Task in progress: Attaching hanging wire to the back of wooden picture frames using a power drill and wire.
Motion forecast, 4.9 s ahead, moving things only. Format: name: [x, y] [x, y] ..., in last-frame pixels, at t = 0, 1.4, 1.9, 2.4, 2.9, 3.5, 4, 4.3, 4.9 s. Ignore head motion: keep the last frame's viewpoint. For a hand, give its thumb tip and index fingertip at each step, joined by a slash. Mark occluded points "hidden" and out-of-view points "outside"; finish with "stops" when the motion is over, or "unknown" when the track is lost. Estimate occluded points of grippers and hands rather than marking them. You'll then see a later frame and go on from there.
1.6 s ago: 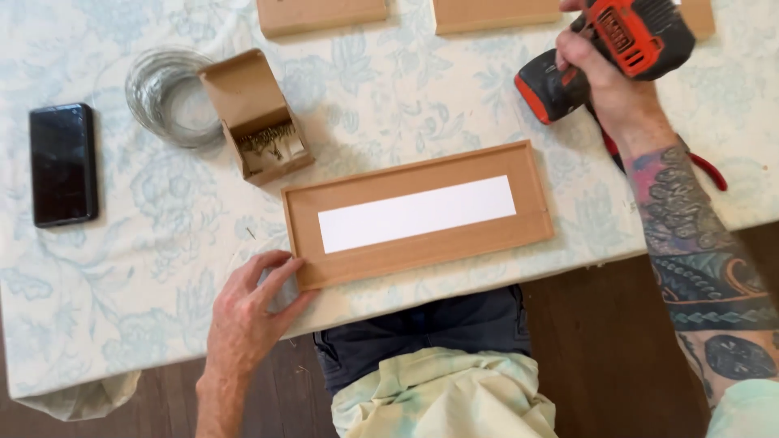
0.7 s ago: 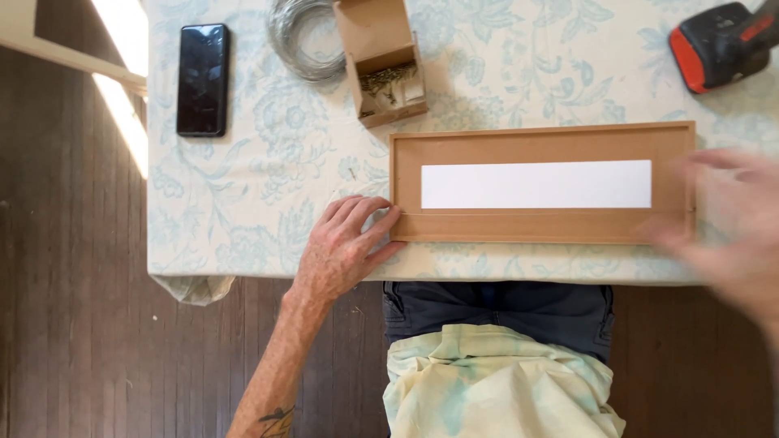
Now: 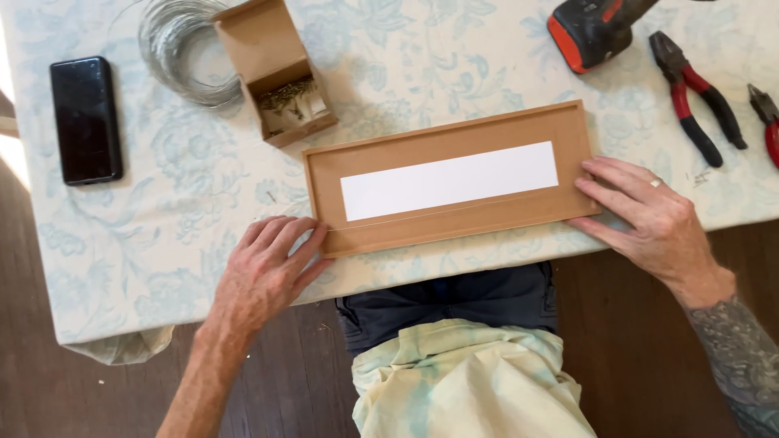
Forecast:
long wooden picture frame with five prints: [448, 180] [448, 180] [448, 180] [448, 180] [452, 183] [466, 213] [443, 172] [520, 193] outside
left hand: [328, 255]/[321, 228] [371, 252]/[364, 225] [388, 246]/[376, 226] [424, 243]/[419, 215] [347, 256]/[303, 206] [320, 282]/[252, 236] [281, 213]/[271, 185] [312, 206]/[300, 172] [576, 196]/[574, 195]
right hand: [573, 218]/[580, 180] [497, 229]/[504, 200] [521, 222]/[530, 196] [449, 241]/[449, 213] [559, 235]/[572, 170] [629, 259]/[656, 177] [591, 172]/[603, 131] [695, 218]/[699, 165] outside

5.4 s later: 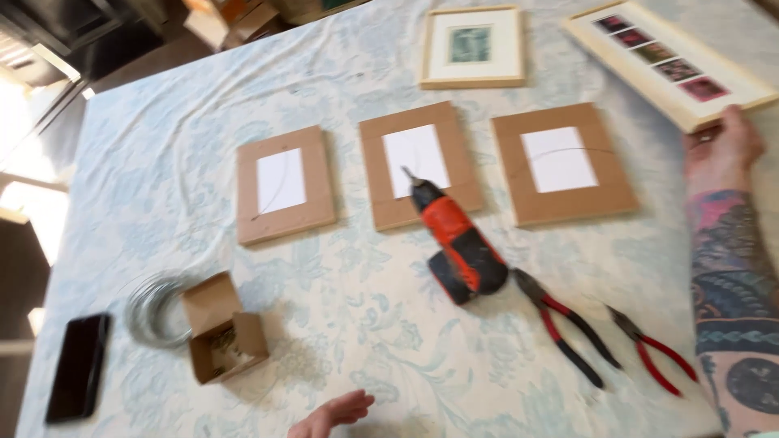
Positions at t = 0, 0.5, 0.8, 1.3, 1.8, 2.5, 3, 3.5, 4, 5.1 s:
long wooden picture frame with five prints: [661, 58] [647, 54] [638, 52] [638, 52] [638, 52] [638, 52] [638, 52] [638, 52] hidden hidden
paper-backed wooden frame with black cat print: [561, 162] [561, 162] [561, 162] [552, 157] [704, 225] outside outside outside [337, 414] [356, 388]
short piece of hanging wire: [560, 150] [560, 150] [560, 150] [563, 136] hidden hidden hidden [496, 435] [465, 396] [451, 371]
left hand: [336, 405]/[364, 391] [398, 380]/[417, 361] [603, 301]/[549, 247] [549, 193]/[494, 170] [637, 274]/[636, 218] outside outside outside outside outside

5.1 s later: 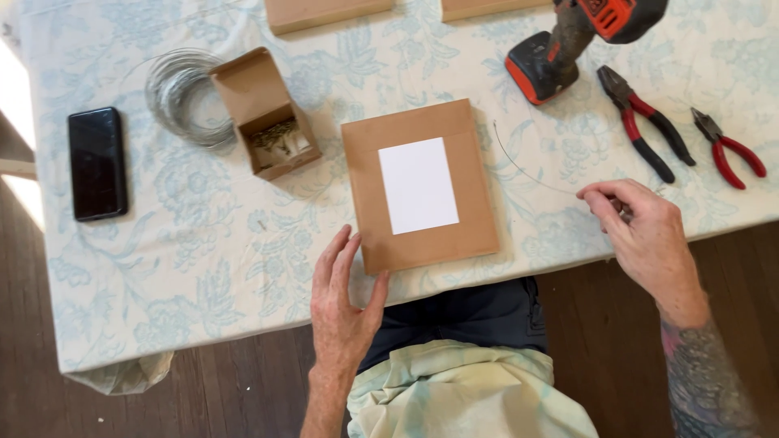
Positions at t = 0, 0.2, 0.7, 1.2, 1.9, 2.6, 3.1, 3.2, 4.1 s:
orange and black cordless drill: [572, 34] [572, 34] [572, 34] [691, 174] [621, 288] [628, 289] [619, 274] [618, 264] [553, 203]
left hand: [384, 273]/[355, 234] [399, 276]/[367, 232] [398, 273]/[362, 238] [484, 247]/[443, 278] [493, 224]/[439, 251] [490, 222]/[439, 249] [488, 222]/[439, 249] [489, 220]/[441, 246] [548, 193]/[551, 171]
right hand: [588, 198]/[579, 195] [580, 187]/[574, 181] [561, 87]/[601, 10] [661, 209]/[663, 203] [589, 327]/[583, 273] [602, 330]/[595, 272] [599, 310]/[597, 259] [598, 299]/[599, 254] [539, 239]/[567, 236]

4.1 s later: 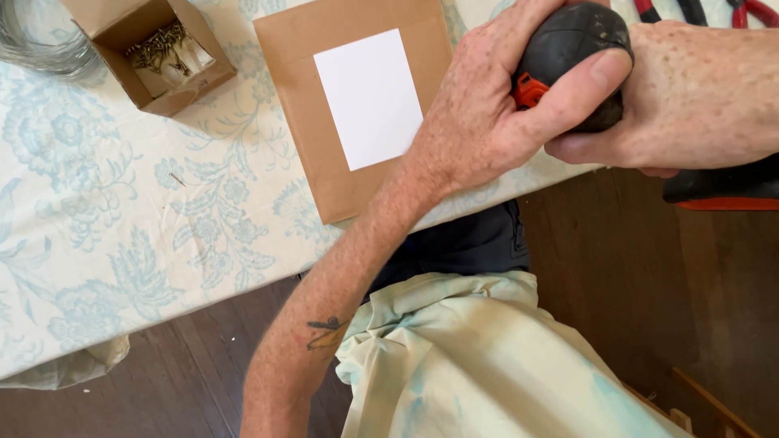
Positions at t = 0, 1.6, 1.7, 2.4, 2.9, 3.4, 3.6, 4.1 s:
orange and black cordless drill: [596, 85] [590, 117] [593, 116] [591, 112] [663, 76] [468, 128] [439, 136] [402, 141]
left hand: [610, 62]/[602, 30] [587, 97]/[574, 93] [589, 100]/[581, 91] [593, 103]/[590, 86] [355, 229]/[269, 149] [338, 226]/[291, 175] [316, 208]/[326, 186] [310, 210]/[317, 182]
right hand: [559, 143]/[594, 136] [566, 145]/[652, 173] [566, 147]/[651, 172] [568, 156]/[579, 134] [621, 143]/[603, 128] [452, 198]/[430, 159] [438, 196]/[416, 170] [405, 192]/[398, 186]

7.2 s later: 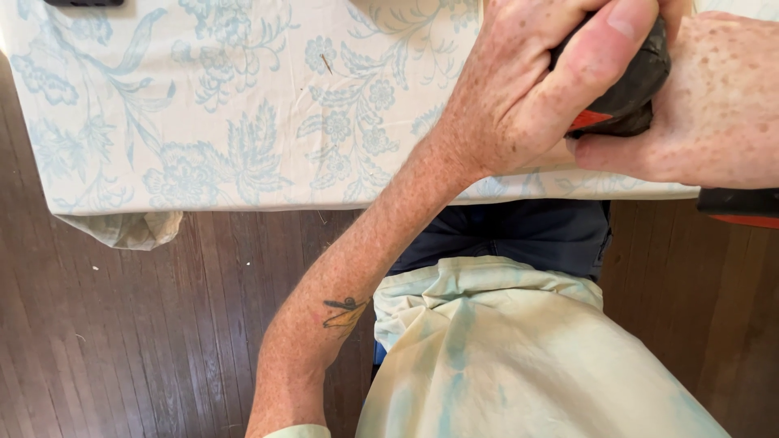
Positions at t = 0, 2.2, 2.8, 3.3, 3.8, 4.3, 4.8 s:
orange and black cordless drill: [627, 91] outside stops
short piece of hanging wire: hidden [727, 58] hidden hidden hidden hidden [679, 121]
left hand: [623, 6]/[621, 44] outside outside outside outside outside [726, 56]/[761, 53]
right hand: [570, 143]/[569, 133] outside outside outside outside outside [740, 106]/outside

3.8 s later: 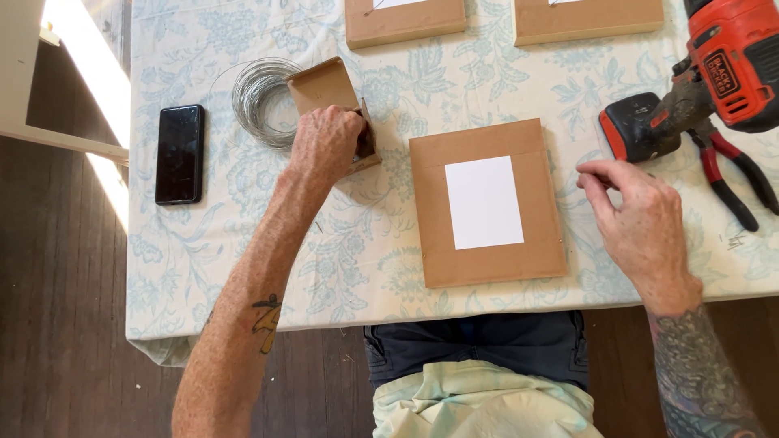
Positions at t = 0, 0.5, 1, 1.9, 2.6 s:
short piece of hanging wire: hidden hidden [500, 279] [504, 293] [602, 274]
small metal screw: hidden hidden [474, 268] [488, 296] [476, 301]
left hand: [336, 132]/[344, 143] [346, 145]/[355, 142] [464, 263]/[468, 266] [481, 303]/[487, 296] [467, 297]/[470, 301]
right hand: [585, 178]/[580, 169] [562, 207]/[559, 196] [504, 278]/[526, 275] [515, 297]/[519, 297] [504, 340]/[489, 324]

